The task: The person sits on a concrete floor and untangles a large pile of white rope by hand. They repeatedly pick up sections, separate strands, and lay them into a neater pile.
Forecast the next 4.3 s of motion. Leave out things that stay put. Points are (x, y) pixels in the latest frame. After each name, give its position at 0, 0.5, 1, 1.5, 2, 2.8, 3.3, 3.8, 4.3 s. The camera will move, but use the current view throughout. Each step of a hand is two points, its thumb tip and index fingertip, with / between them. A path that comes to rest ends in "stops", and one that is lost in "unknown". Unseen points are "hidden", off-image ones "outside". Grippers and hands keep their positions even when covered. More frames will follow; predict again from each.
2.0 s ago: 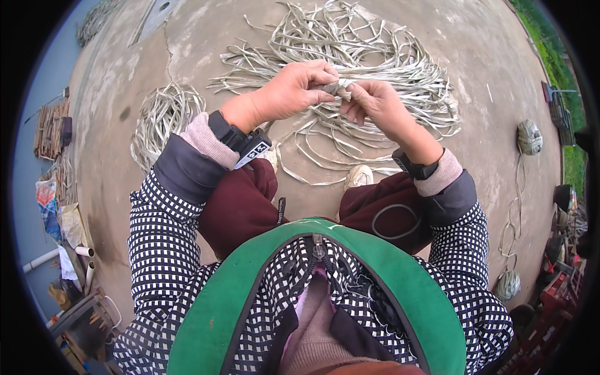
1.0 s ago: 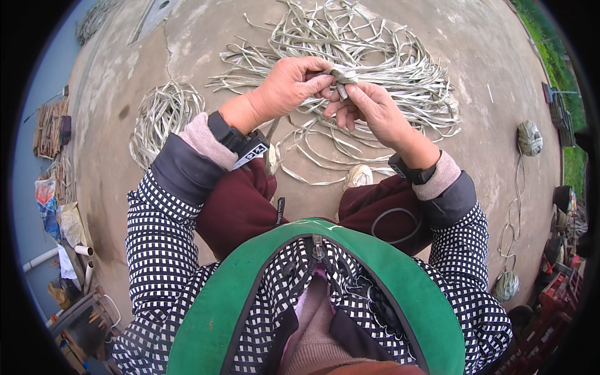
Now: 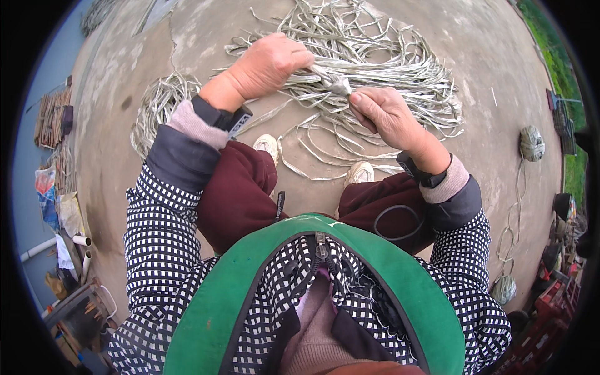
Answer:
white rope strand: (336, 83) (330, 101) (315, 101) (319, 95) (321, 114) (329, 96) (340, 82) (330, 104) (331, 100)
left hand: (293, 64)/(306, 61) (297, 91)/(301, 85) (280, 86)/(282, 84) (291, 94)/(290, 91) (330, 90)/(323, 114) (299, 63)/(291, 83) (318, 109)/(314, 106) (326, 84)/(304, 115) (304, 79)/(305, 105)
right hand: (351, 91)/(364, 118) (340, 87)/(327, 95) (330, 101)/(334, 129) (335, 108)/(335, 96) (329, 120)/(328, 113) (350, 106)/(356, 107) (354, 92)/(356, 102) (341, 120)/(346, 116) (357, 106)/(361, 101)

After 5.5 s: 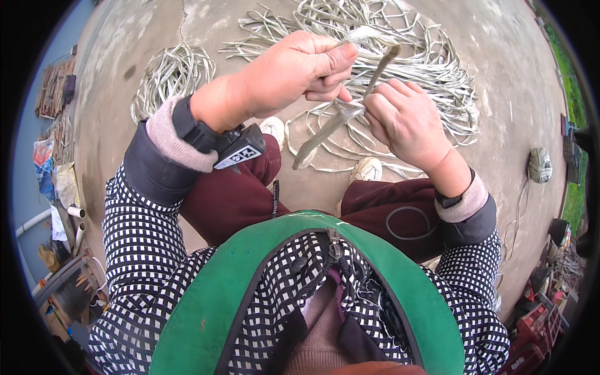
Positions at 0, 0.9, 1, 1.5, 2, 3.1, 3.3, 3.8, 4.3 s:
white rope strand: (349, 111) (241, 57) (211, 62) (154, 119) (133, 98) (276, 54) (271, 60) hidden hidden
white rope strand: hidden hidden hidden hidden hidden (359, 91) (364, 90) (345, 69) (361, 46)
left hand: (354, 45)/(319, 81) (216, 17)/(226, 9) (163, 19)/(164, 16) (150, 129)/(153, 130) (130, 89)/(133, 87) (266, 52)/(265, 55) (270, 53)/(265, 55) (333, 79)/(348, 41) (377, 54)/(374, 64)
right hand: (368, 113)/(376, 110) (366, 123)/(374, 122) (369, 123)/(377, 123) (378, 128)/(385, 128) (394, 111)/(399, 114) (360, 98)/(358, 98) (365, 97)/(364, 99) (350, 72)/(353, 69) (362, 46)/(362, 16)

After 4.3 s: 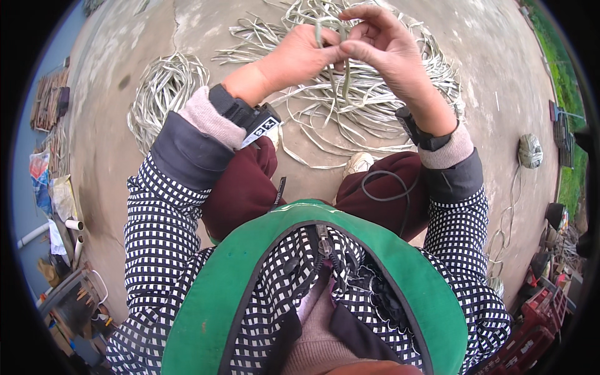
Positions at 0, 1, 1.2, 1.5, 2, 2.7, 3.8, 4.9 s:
white rope strand: (343, 47) (338, 63) (336, 64) (339, 73) (340, 58) (346, 60) (349, 69) (340, 79)
left hand: (356, 53)/(355, 61) (331, 66)/(329, 53) (329, 71)/(319, 72) (331, 73)/(331, 75) (300, 52)/(297, 55) (326, 63)/(322, 65) (333, 77)/(332, 74) (328, 80)/(331, 73)
right hand: (343, 46)/(343, 22) (348, 74)/(347, 69) (359, 72)/(357, 67) (360, 76)/(358, 72) (388, 66)/(384, 62) (367, 70)/(371, 68) (365, 67)/(359, 64) (347, 83)/(346, 98)

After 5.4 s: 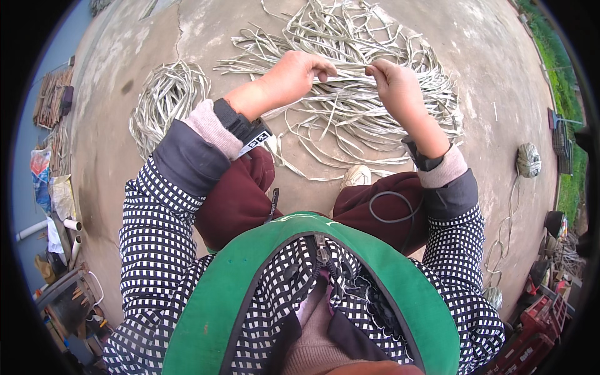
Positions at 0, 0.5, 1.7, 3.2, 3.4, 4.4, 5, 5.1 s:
white rope strand: (351, 71) (337, 62) (346, 70) (347, 85) (346, 86) (339, 89) (328, 77) (334, 90)
left hand: (315, 69)/(331, 70) (333, 64)/(346, 70) (347, 68)/(349, 75) (335, 94)/(345, 85) (332, 95)/(343, 86) (319, 83)/(325, 79) (299, 68)/(306, 65) (304, 76)/(308, 74)
right hand: (368, 69)/(369, 70) (341, 79)/(341, 80) (351, 75)/(348, 74) (351, 83)/(342, 95) (351, 83)/(336, 102) (344, 92)/(347, 111) (373, 86)/(366, 107) (385, 73)/(368, 88)

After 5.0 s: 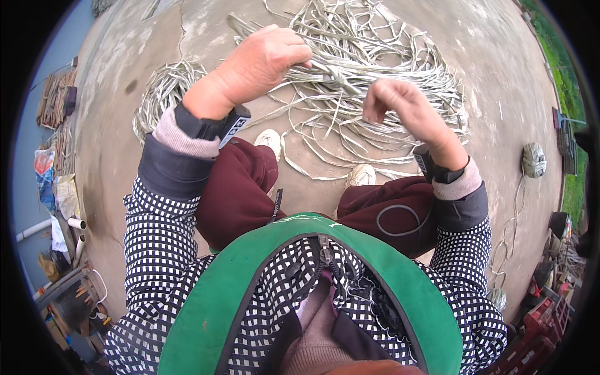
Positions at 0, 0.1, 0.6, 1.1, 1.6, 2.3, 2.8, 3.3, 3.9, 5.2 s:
white rope strand: (328, 73) (334, 86) (333, 116) (338, 94) (336, 96) (326, 153) (323, 103) (326, 98) (334, 93) (346, 82)
left hand: (299, 64)/(306, 61) (304, 73)/(307, 70) (305, 110)/(307, 109) (287, 88)/(287, 85) (330, 93)/(325, 104) (310, 163)/(278, 162) (300, 99)/(273, 123) (317, 105)/(311, 109) (293, 93)/(303, 88) (322, 103)/(320, 85)
right hand: (374, 81)/(368, 103) (387, 69)/(370, 84) (346, 120)/(352, 142) (373, 91)/(368, 81) (345, 113)/(346, 105) (347, 170)/(352, 159) (363, 95)/(352, 88) (354, 112)/(357, 99) (366, 107)/(369, 97) (370, 99)/(368, 110)

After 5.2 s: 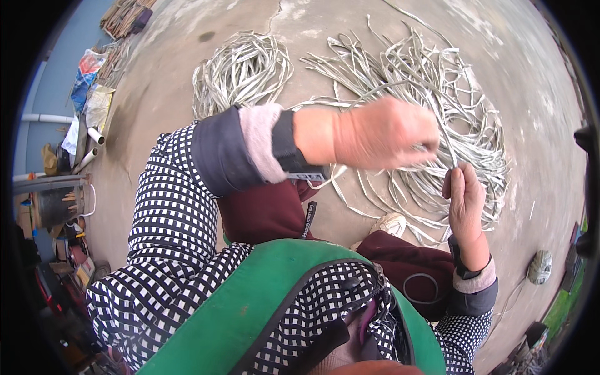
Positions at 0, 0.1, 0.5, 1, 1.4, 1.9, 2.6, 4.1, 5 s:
white rope strand: (446, 145) (444, 146) (429, 161) (443, 167) (427, 166) (297, 14) (229, 109) (393, 99) (417, 39)
left hand: (422, 156)/(431, 139) (423, 172)/(434, 149) (427, 173)/(410, 166) (441, 171)/(411, 179) (410, 172)/(423, 162) outside/(270, 2) (231, 127)/(225, 116) (381, 103)/(389, 96) (433, 62)/(434, 68)
right hand: (455, 169)/(447, 177) (449, 171)/(443, 176) (431, 180)/(433, 173) (447, 182)/(451, 175) (428, 174)/(423, 172) (421, 179)/(422, 179) (428, 183)/(431, 189) (429, 134)/(427, 130) (411, 138)/(412, 130)

